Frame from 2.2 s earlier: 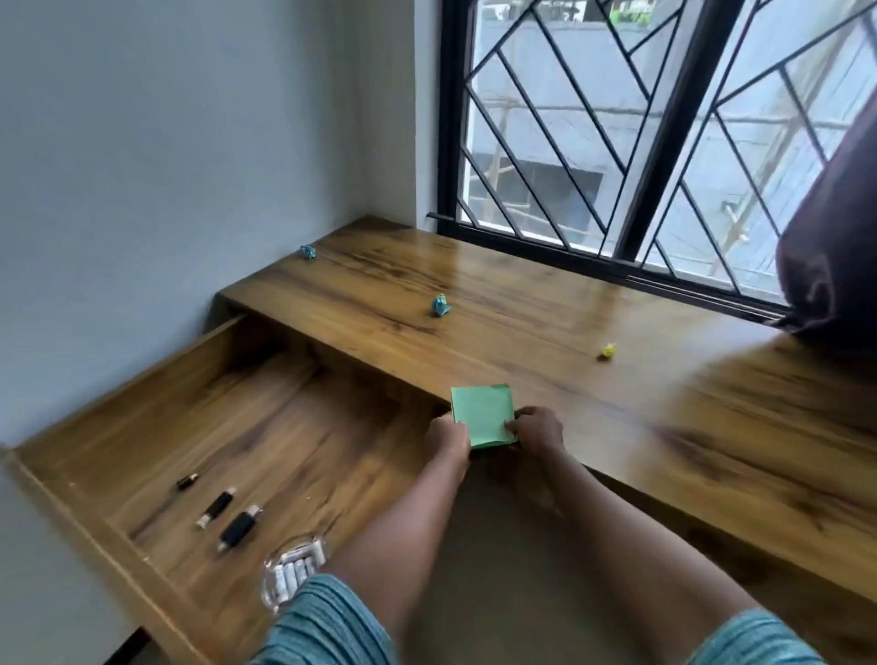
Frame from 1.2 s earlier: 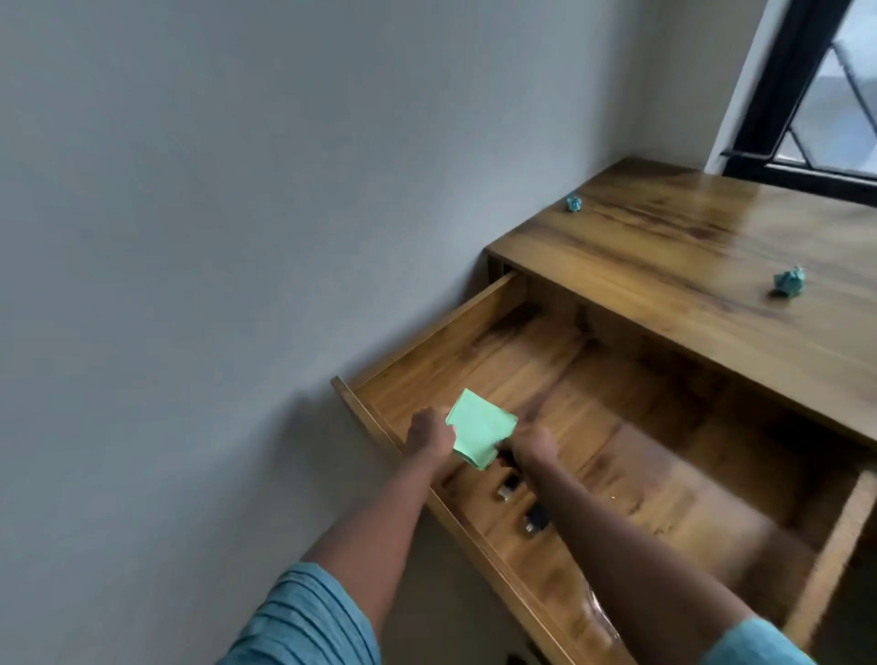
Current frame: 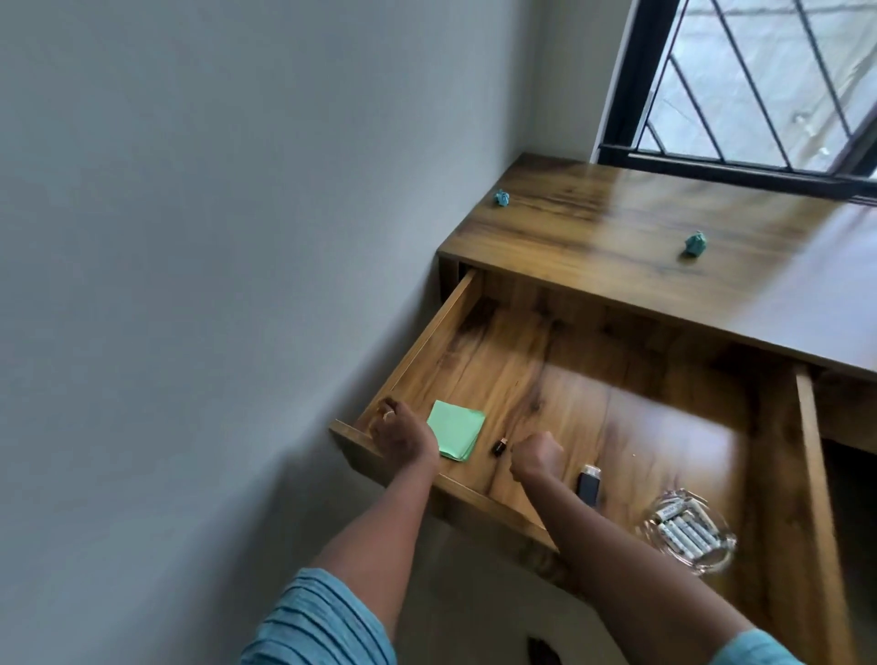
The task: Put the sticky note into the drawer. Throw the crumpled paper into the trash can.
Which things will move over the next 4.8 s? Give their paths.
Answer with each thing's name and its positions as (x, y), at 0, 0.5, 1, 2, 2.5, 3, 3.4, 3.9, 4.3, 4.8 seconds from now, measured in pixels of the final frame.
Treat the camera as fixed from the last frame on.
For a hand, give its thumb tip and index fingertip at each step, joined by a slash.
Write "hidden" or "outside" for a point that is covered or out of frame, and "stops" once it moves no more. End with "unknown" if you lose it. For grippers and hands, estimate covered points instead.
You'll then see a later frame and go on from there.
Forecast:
wooden drawer: (589, 439) (582, 459) (589, 409) (604, 355) (600, 356) (583, 346) stops
right hand: (520, 441)/(516, 450) (516, 502)/(521, 495) (591, 474)/(586, 441) (693, 306)/(697, 355) (678, 299)/(698, 352) (734, 314)/(731, 312) outside outside outside outside

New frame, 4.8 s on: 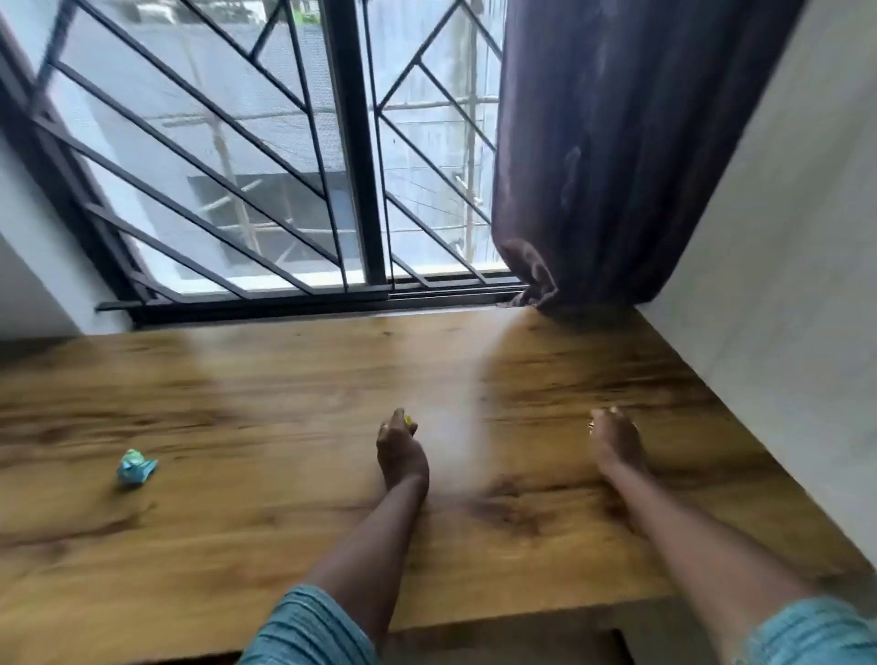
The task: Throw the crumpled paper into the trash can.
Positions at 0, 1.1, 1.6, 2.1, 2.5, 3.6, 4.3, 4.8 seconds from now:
yellow crumpled paper: (407, 421) outside outside outside hidden hidden hidden hidden
teal crumpled paper: (136, 468) (136, 468) (136, 468) (136, 468) (136, 468) (136, 468) outside outside
left hand: (399, 434)/(402, 411) outside unknown
right hand: (603, 418)/(599, 418) outside outside outside outside (63, 497)/(94, 457) outside outside

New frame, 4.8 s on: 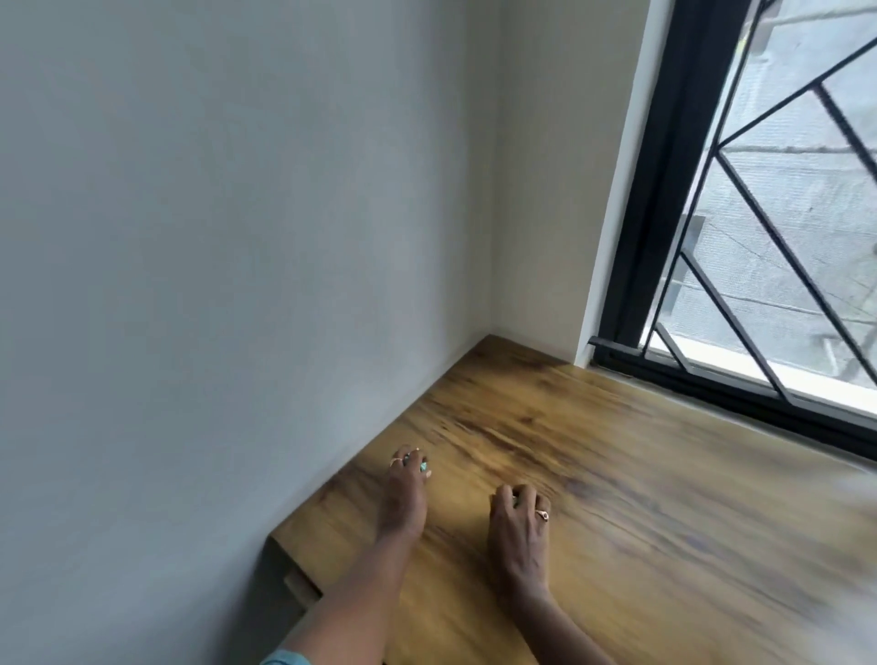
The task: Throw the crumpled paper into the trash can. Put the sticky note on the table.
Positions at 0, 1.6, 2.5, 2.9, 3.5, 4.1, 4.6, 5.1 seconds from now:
teal crumpled paper: (517, 499) outside hidden hidden hidden hidden hidden hidden
left hand: (419, 465)/(419, 445) outside unknown
right hand: (500, 546)/(496, 532) outside outside unknown

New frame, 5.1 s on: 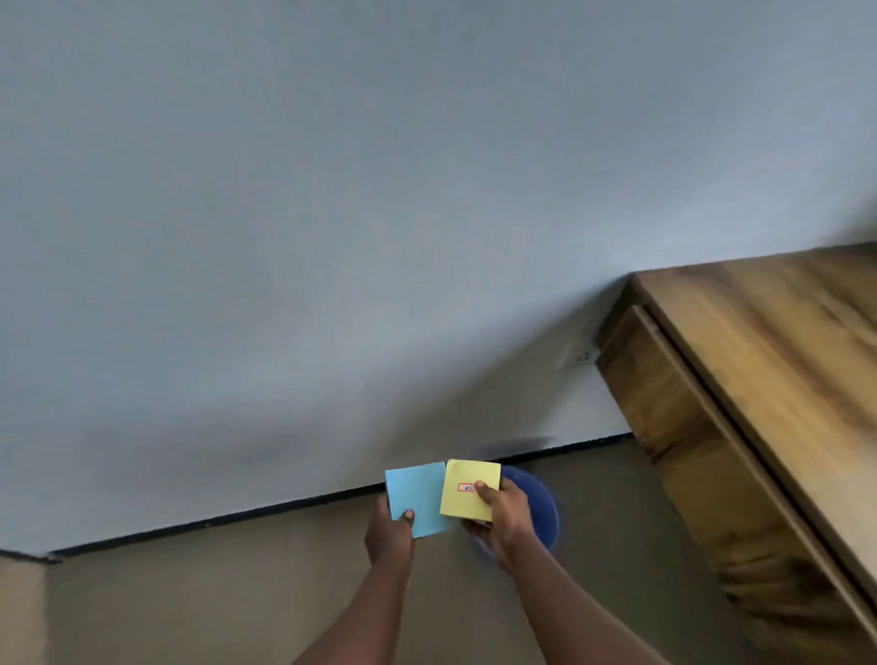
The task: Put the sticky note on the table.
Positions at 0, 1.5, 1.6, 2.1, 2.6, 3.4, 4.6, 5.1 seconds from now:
blue sticky note pad: (419, 499) (755, 318) stops
yellow sticky note pad: (470, 490) (841, 402) (850, 404) (857, 407) stops
left hand: (408, 517)/(398, 505) (754, 308)/(726, 278) (766, 316)/(738, 283) (755, 346)/(711, 308) (602, 509)/(555, 480) outside outside outside
right hand: (475, 490)/(471, 484) (876, 403)/outside (875, 402)/outside (824, 421)/outside (663, 524)/(682, 485) outside outside outside

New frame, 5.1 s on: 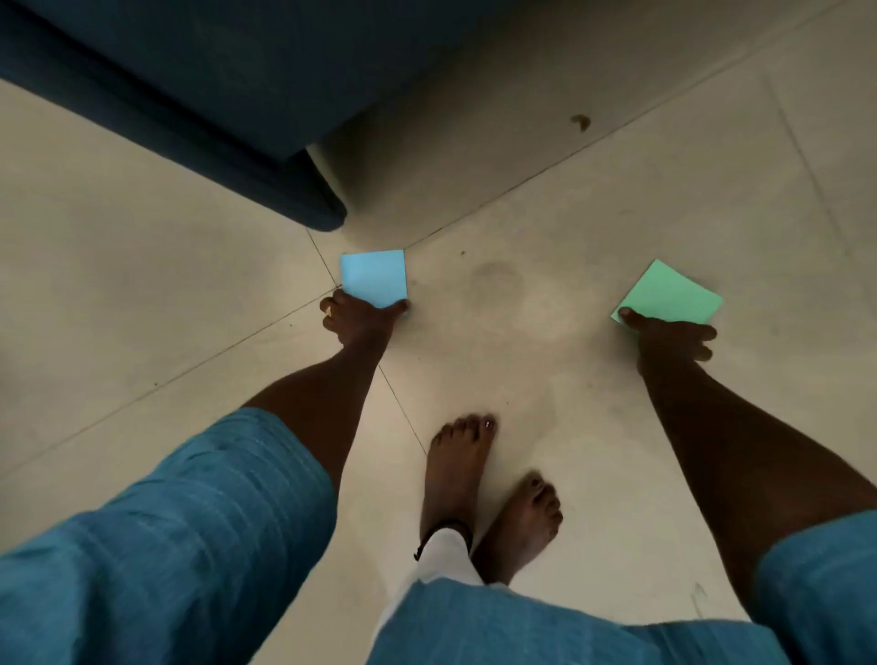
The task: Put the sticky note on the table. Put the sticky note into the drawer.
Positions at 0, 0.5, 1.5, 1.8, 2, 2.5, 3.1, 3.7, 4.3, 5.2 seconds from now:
blue sticky note pad: (374, 278) (381, 303) hidden hidden hidden hidden hidden hidden hidden hidden
green sticky note pad: (667, 300) (609, 327) hidden hidden hidden hidden hidden hidden hidden hidden
left hand: (409, 304)/(348, 294) (480, 515)/(477, 476) unknown
right hand: (624, 306)/(693, 337) (612, 348)/(627, 344) unknown

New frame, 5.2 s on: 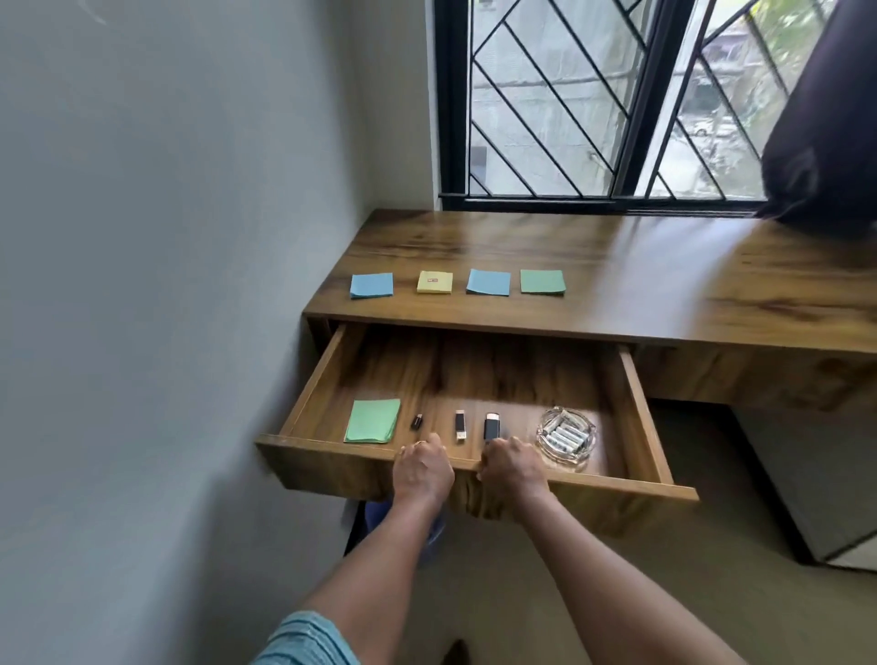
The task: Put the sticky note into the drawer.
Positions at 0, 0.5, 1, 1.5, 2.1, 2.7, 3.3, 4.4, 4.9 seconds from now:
wooden drawer: (473, 418) (467, 449) (465, 460) stops
blue sticky note pad: (489, 282) (489, 282) (489, 282) (489, 282) (491, 283) (490, 294) (511, 425) (504, 435) (504, 435)
green sticky note pad: (543, 281) (543, 281) (543, 281) (543, 281) (541, 282) (564, 324) (576, 429) (570, 438) hidden
left hand: (441, 441)/(440, 451) (429, 502)/(421, 498) (429, 522)/(420, 518) (470, 327)/(462, 334) (493, 283)/(468, 279) (476, 294)/(466, 301) (485, 418)/(476, 407) (469, 394)/(448, 392) (378, 321)/(355, 310)
right hand: (492, 452)/(486, 465) (477, 538)/(480, 515) (474, 566)/(485, 560) (523, 335)/(534, 342) (542, 284)/(568, 288) (585, 322)/(593, 319) (592, 439)/(604, 433) (582, 432)/(599, 429) (483, 327)/(501, 328)

